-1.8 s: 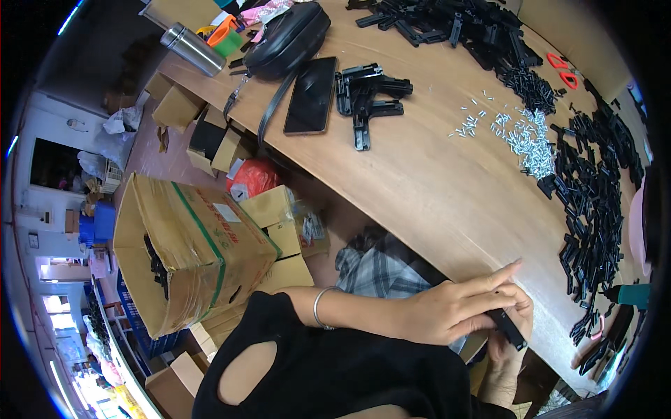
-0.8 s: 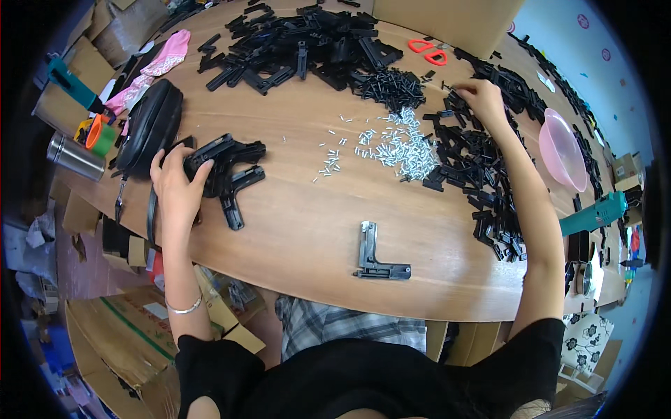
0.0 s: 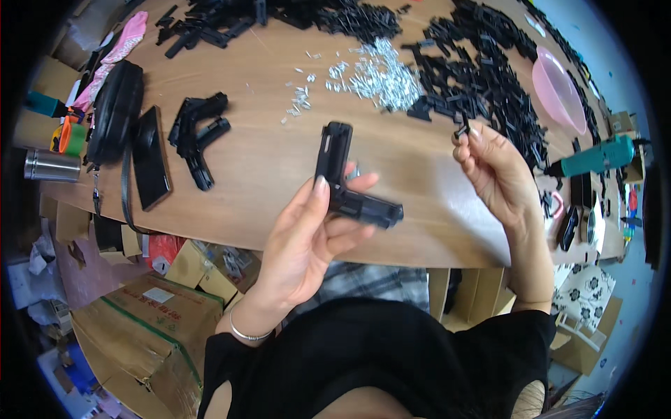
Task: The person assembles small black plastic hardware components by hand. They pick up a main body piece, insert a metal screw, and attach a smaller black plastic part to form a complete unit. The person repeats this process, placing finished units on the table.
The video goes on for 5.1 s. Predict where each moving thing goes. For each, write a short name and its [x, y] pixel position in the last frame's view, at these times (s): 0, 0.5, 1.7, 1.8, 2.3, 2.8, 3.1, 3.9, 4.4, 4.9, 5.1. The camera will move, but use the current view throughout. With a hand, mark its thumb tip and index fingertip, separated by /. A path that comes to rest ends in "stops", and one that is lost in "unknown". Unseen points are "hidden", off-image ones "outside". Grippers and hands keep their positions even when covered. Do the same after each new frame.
black L-shaped plastic body: [341, 194] [421, 231] [380, 236] [283, 207] [259, 184] stops
black L-shaped plastic body: [192, 111] [192, 111] [192, 111] [192, 111] [189, 113] [187, 140] [278, 183] [428, 242] [449, 279] [462, 290] [370, 189]
small black pin: [461, 131] [423, 256] hidden hidden hidden hidden hidden hidden hidden hidden hidden
small black pin: hidden hidden hidden hidden hidden [425, 9] [449, 63] [421, 267] hidden hidden hidden
left hand: [313, 181]/[347, 164] [407, 228]/[428, 198] [377, 271]/[374, 225] [287, 207]/[268, 178] [201, 126]/[174, 119] [189, 147]/[194, 121] [276, 182]/[287, 143] [415, 252]/[429, 209] [430, 295]/[444, 233] [444, 292]/[465, 251] [386, 187]/[370, 148]
right hand: [478, 130]/[462, 129] [431, 259]/[440, 255] [423, 257]/[406, 247] [434, 202]/[419, 190] [449, 20]/[447, 12] [425, 9]/[428, 4] [459, 53]/[432, 45] [428, 276]/[436, 260] [482, 263]/[458, 222] [452, 274]/[434, 269] [447, 241]/[442, 215]

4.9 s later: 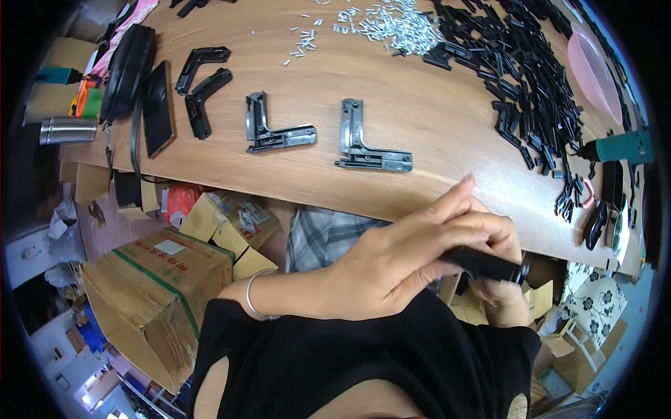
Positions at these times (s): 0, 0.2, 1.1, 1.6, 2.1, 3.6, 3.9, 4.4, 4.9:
black L-shaped plastic body: [356, 153] [356, 153] [356, 153] [356, 153] [356, 153] [356, 153] [356, 153] [381, 151] [401, 150]
black L-shaped plastic body: [472, 262] [368, 128] [440, 137] stops
black L-shaped plastic body: [195, 59] [195, 59] [193, 63] [213, 95] [370, 142] [473, 259] [440, 284] [347, 180] [343, 169]
small black pin: hidden hidden hidden outside [489, 88] hidden hidden hidden hidden
left hand: [448, 258]/[477, 210] [386, 125]/[371, 85] [193, 77]/[183, 47] [198, 85]/[218, 63] [346, 136]/[380, 110] [442, 281]/[480, 224] [424, 302]/[463, 246] [360, 186]/[343, 136] [205, 102]/[169, 85]
right hand: [461, 240]/[441, 230] [460, 200]/[454, 167] [496, 59]/[484, 41] outside [506, 90]/[493, 85] [490, 258]/[453, 225] [432, 256]/[421, 252] [437, 182]/[417, 162] [465, 19]/[452, 4]

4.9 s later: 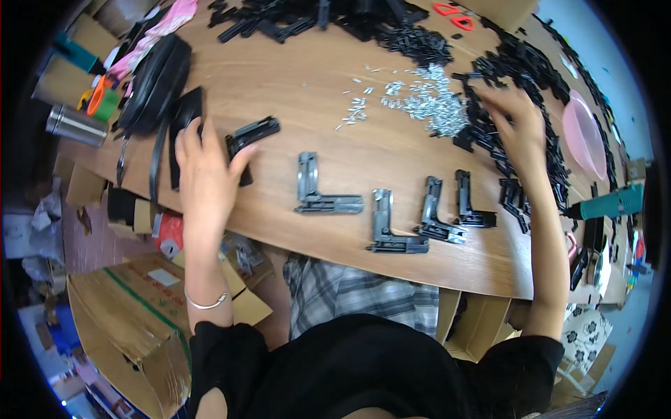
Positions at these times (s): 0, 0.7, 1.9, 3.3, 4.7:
black L-shaped plastic body: [237, 141] [310, 202] [491, 295] [487, 247] [485, 247]
left hand: [250, 145]/[215, 117] [290, 186]/[315, 176] [474, 302]/[498, 269] [455, 170]/[453, 154] [465, 295]/[481, 265]
right hand: [490, 106]/[481, 92] [469, 67]/[465, 63] [476, 314]/[505, 275] [515, 236]/[516, 223] [505, 264]/[511, 251]

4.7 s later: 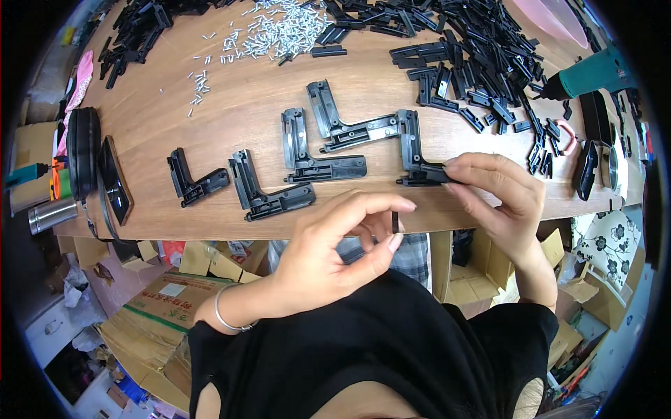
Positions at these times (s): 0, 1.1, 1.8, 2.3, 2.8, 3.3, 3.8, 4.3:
short black plastic strip: [395, 222] [270, 2] [268, 8] stops
small black plastic channel piece: hidden hidden hidden [455, 58] [385, 224] [396, 222] stops
small black plastic channel piece: hidden hidden [468, 115] [475, 117] [432, 171] hidden hidden hidden
left hand: [389, 246]/[401, 198] [261, 9]/outside [422, 85]/[413, 62] [446, 67]/[444, 45] [378, 220]/[385, 207] [392, 225]/[395, 213] stops
right hand: [457, 183]/[457, 163] [536, 172]/[541, 164] [483, 116]/[482, 106] [483, 124]/[483, 106] [450, 192]/[448, 177] [482, 135]/[482, 125] [468, 120]/[465, 102] [449, 71]/[436, 55]

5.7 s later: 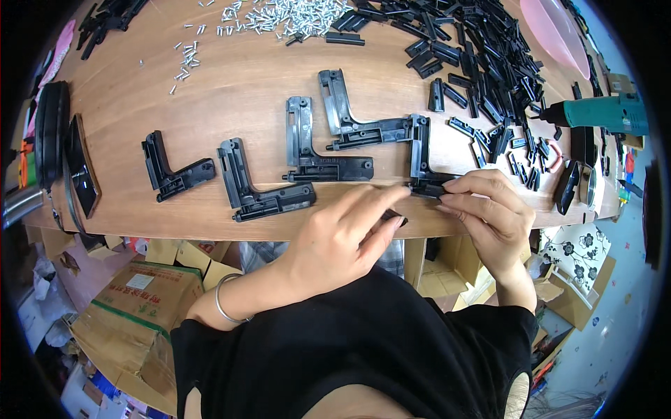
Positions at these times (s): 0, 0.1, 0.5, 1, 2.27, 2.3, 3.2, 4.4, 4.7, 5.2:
black L-shaped plastic body: [306, 162] [306, 162] [306, 162] [306, 162] [306, 162] [306, 162] [305, 162] [317, 162] [316, 162] [354, 159]
black L-shaped plastic body: [346, 128] [346, 128] [346, 128] [346, 128] [346, 128] [346, 128] [346, 128] [346, 128] [346, 128] [387, 119]
black L-shaped plastic body: [243, 198] [243, 198] [243, 198] [243, 198] [269, 197] [270, 196] [243, 199] [241, 220] [258, 209] [245, 191]
black L-shaped plastic body: [424, 176] [423, 177] [420, 168] [464, 162] [464, 162] [464, 162] [464, 162] [464, 162] [464, 162] [436, 160]
small black plastic channel piece: [395, 218] [394, 215] [393, 213] [399, 204] hidden hidden hidden hidden hidden hidden
left hand: [393, 221]/[405, 191] [393, 219]/[404, 188] [391, 217]/[403, 178] [379, 206]/[369, 147] [315, 202]/[279, 138] [315, 202]/[278, 138] [295, 216]/[253, 157] [280, 233]/[248, 193] [277, 225]/[253, 195] [366, 201]/[361, 119]
right hand: [453, 207]/[452, 193] [450, 207]/[450, 193] [438, 203]/[435, 181] [419, 216]/[416, 192] [415, 142]/[398, 97] [418, 140]/[400, 95] [364, 189]/[341, 148] [365, 181]/[344, 156] [383, 191]/[363, 169] [454, 164]/[460, 140]

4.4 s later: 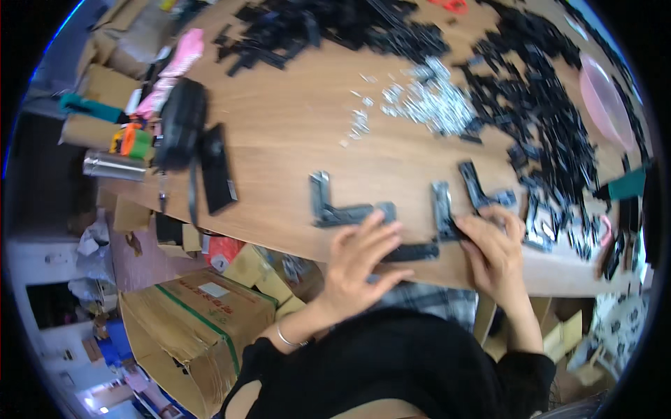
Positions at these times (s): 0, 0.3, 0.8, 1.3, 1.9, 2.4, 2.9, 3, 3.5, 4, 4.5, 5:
black L-shaped plastic body: [446, 224] [446, 223] [467, 226] [463, 234] stops
black L-shaped plastic body: [479, 198] [479, 198] [492, 200] [516, 215] [516, 215] [516, 215] [495, 216] [490, 216] [482, 217] [478, 217] [484, 214] [484, 214]
black L-shaped plastic body: [398, 251] [407, 248] [404, 233] [404, 233] [404, 233] [404, 233] [404, 233] [404, 233] [399, 232] [398, 231] [398, 231] [408, 246]
black L-shaped plastic body: [537, 233] [537, 233] [521, 230] [523, 239] stops
flat black plastic piece: hidden hidden hidden hidden [553, 112] [553, 177] [496, 216] [487, 218] [487, 219] [479, 220] hidden hidden
left hand: [406, 272]/[396, 237] [402, 268]/[396, 239] [468, 259]/[476, 198] [462, 259]/[481, 218] [513, 115]/[517, 103] [504, 238]/[526, 184] [472, 236]/[476, 178] [472, 232]/[478, 177] [475, 230]/[483, 178] [473, 229]/[477, 180] [481, 234]/[483, 192] [426, 264]/[432, 218]
right hand: [471, 244]/[463, 223] [482, 252]/[475, 233] [529, 235]/[535, 217] [558, 163]/[557, 155] [554, 112]/[556, 108] [569, 189]/[569, 177] [508, 225]/[513, 213] [502, 227]/[505, 215] [503, 233]/[502, 220] [500, 241]/[489, 223] [528, 94]/[527, 84] [534, 102]/[522, 86]

